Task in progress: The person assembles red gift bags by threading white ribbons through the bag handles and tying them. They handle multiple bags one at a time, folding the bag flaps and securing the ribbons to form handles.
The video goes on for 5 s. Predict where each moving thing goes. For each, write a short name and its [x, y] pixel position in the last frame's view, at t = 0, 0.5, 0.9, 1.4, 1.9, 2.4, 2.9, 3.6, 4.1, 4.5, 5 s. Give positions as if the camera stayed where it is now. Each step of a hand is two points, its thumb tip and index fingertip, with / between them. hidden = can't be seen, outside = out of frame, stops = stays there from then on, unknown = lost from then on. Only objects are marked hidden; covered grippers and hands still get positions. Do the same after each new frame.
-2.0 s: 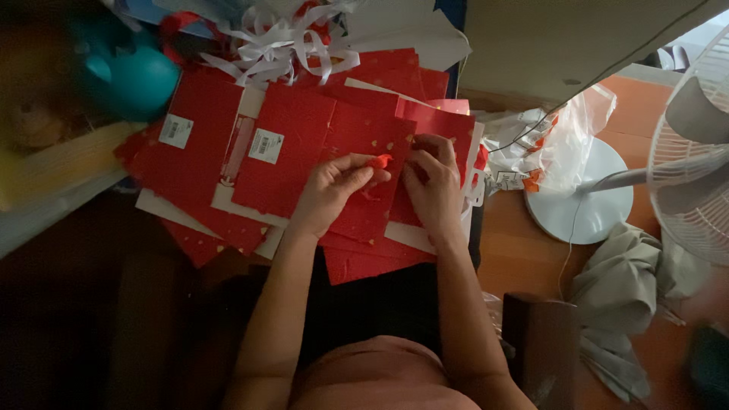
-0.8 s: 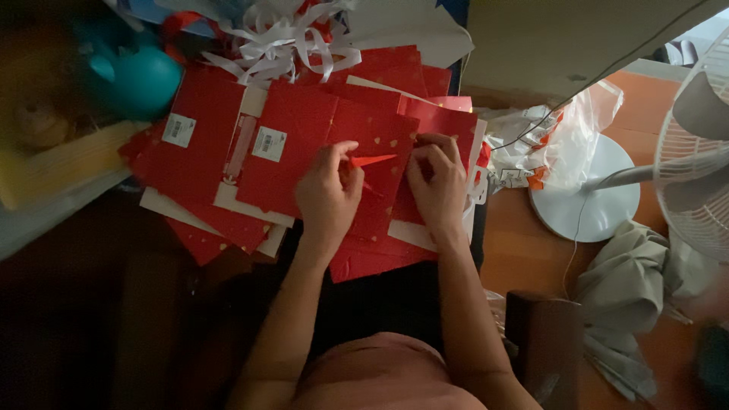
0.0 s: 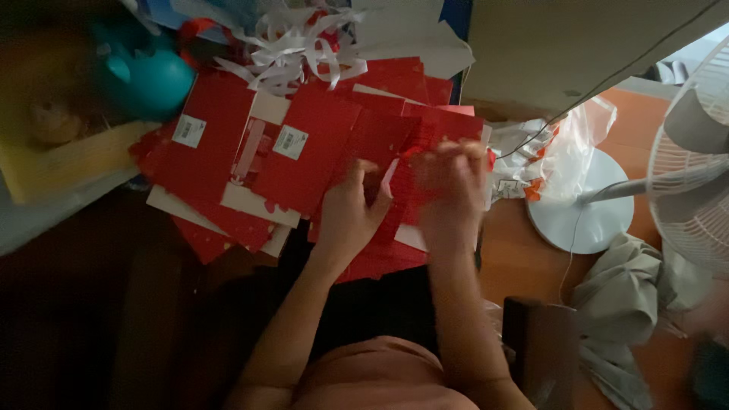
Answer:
red Valentine's gift bag with gold hearts: [338, 163] [339, 154] [323, 172] [285, 173] [296, 157] [343, 164] [336, 182] [316, 162] [315, 160] [314, 188] [326, 191]
red ribbon handle: [412, 153] [392, 162] [373, 162] hidden hidden hidden hidden hidden hidden hidden hidden
red ribbon handle: hidden hidden hidden hidden hidden hidden hidden [305, 20] [368, 122] [372, 156] [382, 191]
left hand: [388, 183]/[374, 172] [366, 199]/[358, 196] [353, 194]/[344, 186] [355, 273]/[357, 262] [335, 174]/[339, 168] [326, 206]/[325, 197] [419, 205]/[396, 162] [385, 174]/[359, 130] [386, 181]/[361, 136] [380, 210]/[373, 183] [379, 191]/[373, 192]
right hand: [459, 157]/[456, 153] [385, 185]/[374, 183] [419, 204]/[403, 185] [424, 190]/[432, 176] [352, 228]/[341, 197] [437, 178]/[425, 176] [403, 153]/[405, 131] [306, 29]/[297, 21] [398, 152]/[395, 142] [400, 211]/[400, 198] [422, 222]/[418, 214]

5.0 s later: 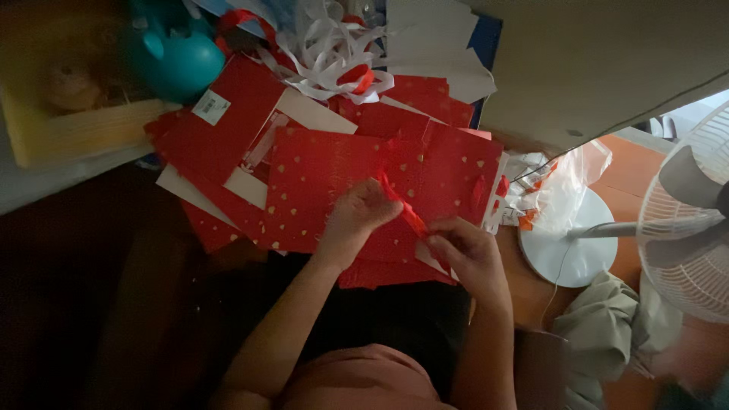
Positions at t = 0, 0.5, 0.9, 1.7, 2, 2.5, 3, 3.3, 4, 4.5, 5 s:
red ribbon handle: [399, 202] [407, 202] [403, 199] [391, 192] [386, 185] [520, 251] [492, 238] [495, 237] [490, 235] [381, 212] [372, 224]
left hand: [399, 201]/[392, 202] [373, 185]/[357, 164] [364, 187]/[361, 181] [448, 242]/[451, 229] [457, 245]/[458, 238] [427, 238]/[410, 188] [399, 230]/[393, 190] [383, 226]/[387, 195] [387, 225]/[388, 219] [376, 209]/[373, 178] [393, 219]/[389, 214]
right hand: [432, 238]/[430, 229] [474, 234]/[471, 228] [505, 226]/[513, 223] [467, 237]/[469, 225] [461, 245]/[461, 234] [592, 291]/[602, 264] [407, 224]/[413, 213] [402, 230]/[406, 218] [404, 230]/[407, 217] [408, 229]/[408, 214] [409, 234]/[407, 217]

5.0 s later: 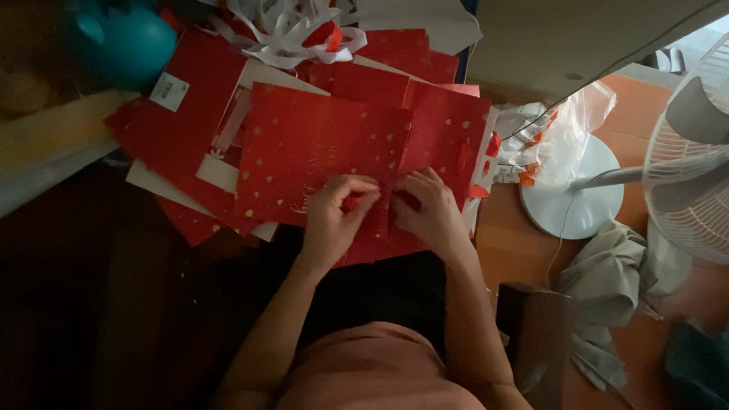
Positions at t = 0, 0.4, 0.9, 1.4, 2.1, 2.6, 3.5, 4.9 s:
red Valentine's gift bag with gold hearts: [322, 159] [318, 158] [321, 159] [319, 158] [322, 160] [347, 173] [346, 182] [336, 187]
red ribbon handle: [357, 199] [341, 180] [339, 183] [338, 172] [341, 172] [311, 171] [362, 212] [370, 212]
left hand: [378, 192]/[373, 187] [305, 158]/[314, 159] [369, 201]/[350, 207] [351, 171]/[344, 181] [348, 182]/[354, 175] [275, 158]/[286, 154] [367, 153]/[364, 137] [388, 158]/[384, 155]
right hand: [397, 206]/[393, 188] [392, 204]/[394, 193] [396, 196]/[396, 187] [394, 199]/[396, 190] [402, 178]/[401, 180] [419, 190]/[426, 183] [413, 183]/[423, 154] [414, 166]/[405, 145]

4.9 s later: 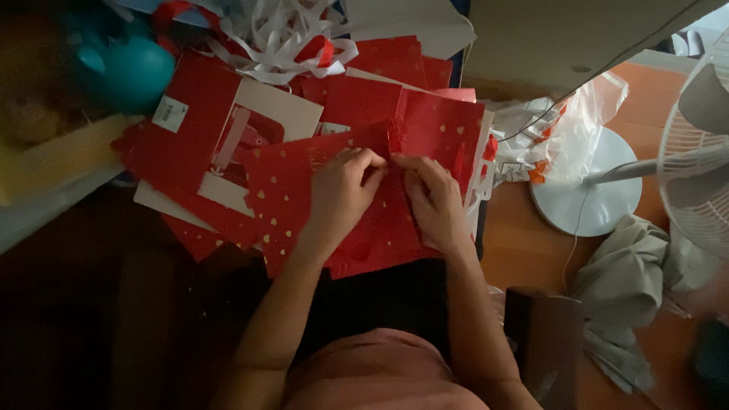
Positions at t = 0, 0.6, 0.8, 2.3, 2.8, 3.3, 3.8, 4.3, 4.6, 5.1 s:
red Valentine's gift bag with gold hearts: [330, 200] [329, 202] [330, 204] [326, 207] [326, 208] [327, 208] [320, 208] [295, 209] [313, 220] [354, 201]
red ribbon handle: [367, 222] [372, 191] [374, 194] [377, 185] [385, 178] [398, 172] [464, 126] [388, 166] [384, 210] [439, 186]
left hand: [383, 168]/[379, 165] [372, 169]/[371, 159] [373, 171]/[372, 156] [367, 180]/[371, 158] [382, 186]/[373, 150] [382, 175]/[374, 151] [408, 199]/[389, 153] [356, 204]/[344, 213] [364, 240]/[352, 248] [435, 201]/[424, 189]
right hand: [409, 175]/[398, 155] [427, 155]/[425, 138] [412, 169]/[409, 149] [432, 153]/[433, 145] [433, 158]/[433, 149] [437, 155]/[437, 151] [466, 152]/[469, 133] [385, 195]/[380, 195] [368, 240]/[358, 215] [484, 170]/[477, 152]

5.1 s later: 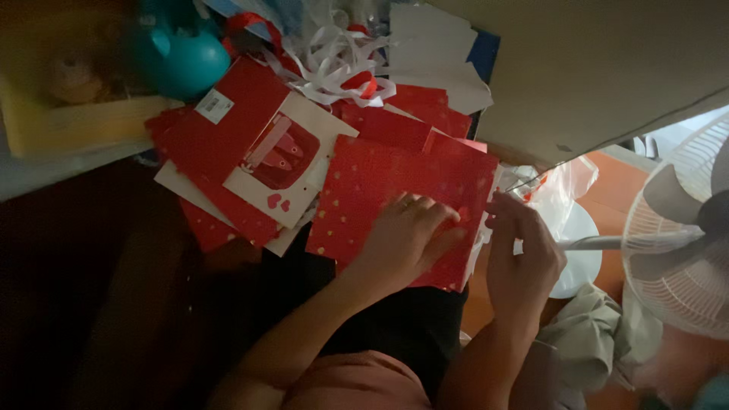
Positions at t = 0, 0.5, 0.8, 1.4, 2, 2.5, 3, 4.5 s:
red Valentine's gift bag with gold hearts: [401, 214] [398, 209] [384, 212] [394, 212] [411, 240] stops
cream and red gift bag with toaster picture: [257, 145] [257, 145] [258, 144] [282, 153] [287, 162] [349, 163] [357, 166] [357, 163]
white ribbon handle: hidden hidden hidden hidden [362, 98] [413, 172] [434, 182] [446, 216]
left hand: [458, 230]/[450, 218] [354, 207]/[356, 182] [318, 208]/[301, 173] [314, 190]/[313, 186] [342, 207]/[335, 201] [401, 220]/[395, 211] [427, 217]/[438, 214] [412, 226]/[401, 192]
right hand: [507, 210]/[502, 194] [370, 214]/[377, 175] [403, 215]/[417, 177] [418, 212]/[431, 178] [348, 98]/[355, 88] [428, 177]/[424, 172] [437, 235]/[438, 230] [444, 223]/[446, 215]

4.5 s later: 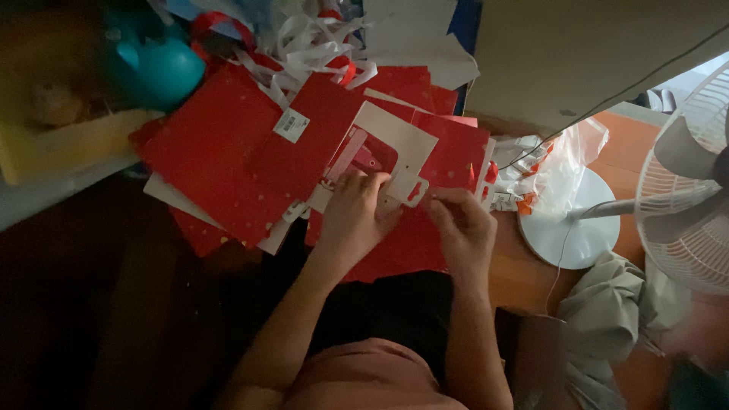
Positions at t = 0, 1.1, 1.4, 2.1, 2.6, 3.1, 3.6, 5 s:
white ribbon handle: [434, 198] [464, 232] [369, 186] [372, 181] [352, 171] [357, 176] [333, 184] [373, 161]
left hand: [401, 211]/[387, 178] [382, 206]/[382, 200] [349, 174]/[356, 166] [369, 186]/[373, 181] [370, 186]/[374, 181] [369, 183]/[368, 182] [303, 154]/[317, 163] [372, 163]/[374, 151]
right hand: [434, 205]/[434, 196] [398, 212]/[402, 199] [403, 213]/[404, 198] [403, 211]/[404, 201] [402, 208]/[405, 199] [398, 212]/[404, 201] [399, 214]/[403, 200] [410, 193]/[422, 166]

